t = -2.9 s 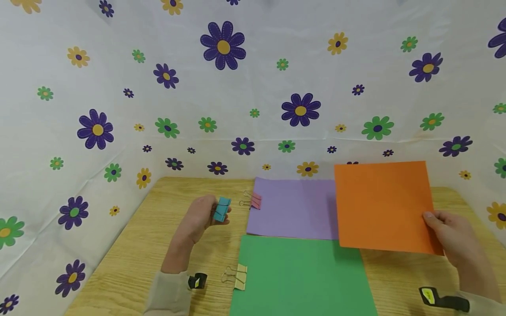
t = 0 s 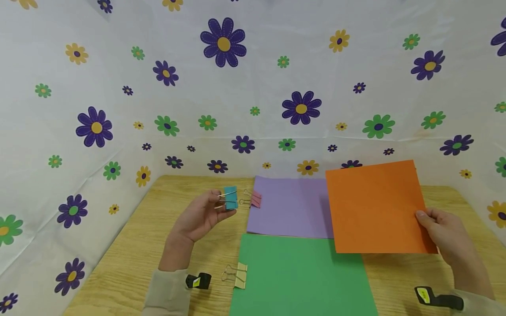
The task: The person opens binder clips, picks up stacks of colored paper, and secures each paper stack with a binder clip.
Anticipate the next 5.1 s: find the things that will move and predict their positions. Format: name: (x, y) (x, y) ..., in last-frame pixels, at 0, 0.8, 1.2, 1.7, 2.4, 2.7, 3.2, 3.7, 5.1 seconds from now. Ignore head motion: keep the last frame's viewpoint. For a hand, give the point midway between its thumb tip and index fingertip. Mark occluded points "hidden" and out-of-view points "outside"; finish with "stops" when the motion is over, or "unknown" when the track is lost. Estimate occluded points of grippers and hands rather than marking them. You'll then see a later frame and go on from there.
blue binder clip: (230, 197) (234, 201) (235, 200) (238, 194) (245, 197) (239, 194) (242, 191) (241, 191) (249, 195)
orange paper stack: (378, 209) (374, 209) (371, 209) (368, 208) (361, 206) (362, 207) (362, 207) (362, 208) (345, 205)
left hand: (215, 196) (224, 195) (224, 193) (224, 189) (230, 194) (225, 193) (224, 194) (225, 195) (231, 194)
right hand: (397, 209) (393, 209) (391, 209) (388, 208) (381, 205) (381, 206) (381, 207) (380, 206) (367, 204)

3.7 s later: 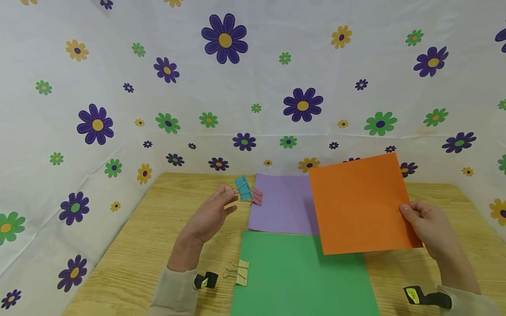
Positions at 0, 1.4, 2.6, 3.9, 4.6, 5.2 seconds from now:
blue binder clip: (243, 189) (250, 192) (263, 200) (269, 203) stops
orange paper stack: (363, 205) (346, 203) (337, 201) (320, 204) (316, 204) (313, 207)
left hand: (226, 193) (232, 192) (245, 194) (251, 197) stops
right hand: (382, 204) (368, 202) (362, 199) (345, 202) (340, 204) (337, 206)

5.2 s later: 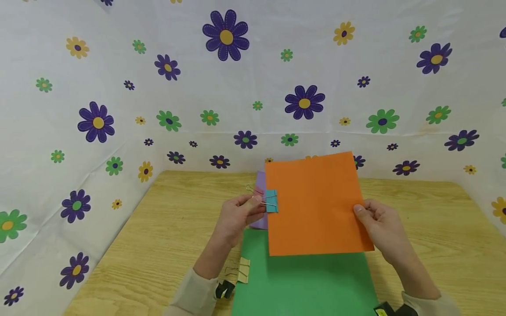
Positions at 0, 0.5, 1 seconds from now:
blue binder clip: (271, 201) (274, 204) (282, 205)
orange paper stack: (315, 205) (318, 206) (327, 208)
left hand: (254, 195) (256, 196) (264, 201)
right hand: (338, 204) (343, 206) (351, 210)

